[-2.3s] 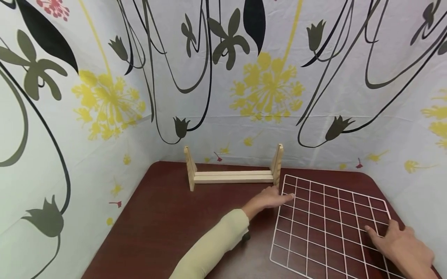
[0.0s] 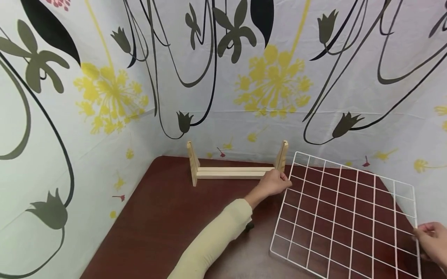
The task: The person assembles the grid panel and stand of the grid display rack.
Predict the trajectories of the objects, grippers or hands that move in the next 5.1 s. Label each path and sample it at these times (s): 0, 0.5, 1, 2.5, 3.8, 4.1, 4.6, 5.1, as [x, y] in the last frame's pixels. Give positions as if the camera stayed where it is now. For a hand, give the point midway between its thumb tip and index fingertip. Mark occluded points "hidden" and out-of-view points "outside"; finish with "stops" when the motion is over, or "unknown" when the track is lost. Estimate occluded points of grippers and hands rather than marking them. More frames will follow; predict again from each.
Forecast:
white wire grid panel: [347, 217] [346, 193] [314, 178] [272, 158] [276, 151] [279, 150] [282, 149] [282, 153]
left hand: [293, 185] [288, 161] [257, 148] [216, 141] [219, 141] stops

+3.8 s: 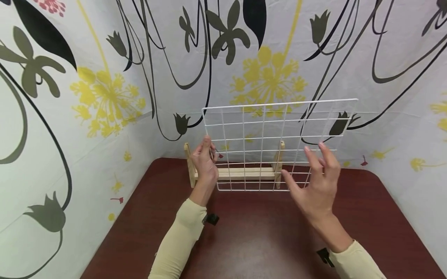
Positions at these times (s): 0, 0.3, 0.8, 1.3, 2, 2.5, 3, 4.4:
white wire grid panel: [270, 151] [273, 150] [276, 150] [276, 153] [277, 159] [279, 159] [283, 159] [284, 142]
wooden rack stand: [235, 173] [235, 173] [235, 173] [235, 173] [235, 173] [234, 172] [242, 171] [267, 173]
left hand: [214, 142] [216, 141] [214, 142] [216, 143] [187, 143] [194, 150] [202, 148] [226, 149]
right hand: [300, 159] [271, 147] [261, 130] [267, 130] [270, 132] [273, 134] [277, 135] [279, 118]

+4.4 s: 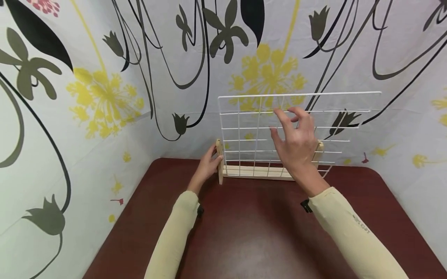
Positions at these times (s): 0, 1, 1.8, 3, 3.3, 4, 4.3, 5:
white wire grid panel: [284, 141] [278, 104] [284, 103] [282, 100] [282, 100] [275, 107] [275, 107] [274, 112]
left hand: [226, 148] [226, 149] [225, 149] [225, 149] [225, 149] [225, 148] [221, 133] [222, 77]
right hand: [279, 117] [267, 72] [275, 70] [274, 64] [273, 65] [265, 76] [264, 77] [263, 83]

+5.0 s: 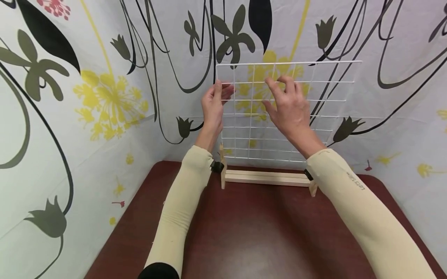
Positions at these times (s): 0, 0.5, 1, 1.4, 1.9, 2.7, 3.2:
white wire grid panel: [279, 117] [279, 120] [279, 122] [277, 129] [276, 139] stops
left hand: [229, 82] [230, 84] [230, 87] [230, 97] [229, 108] [230, 114] [230, 115]
right hand: [269, 88] [345, 63] [348, 86] [341, 98] [335, 109] [334, 115] [334, 116]

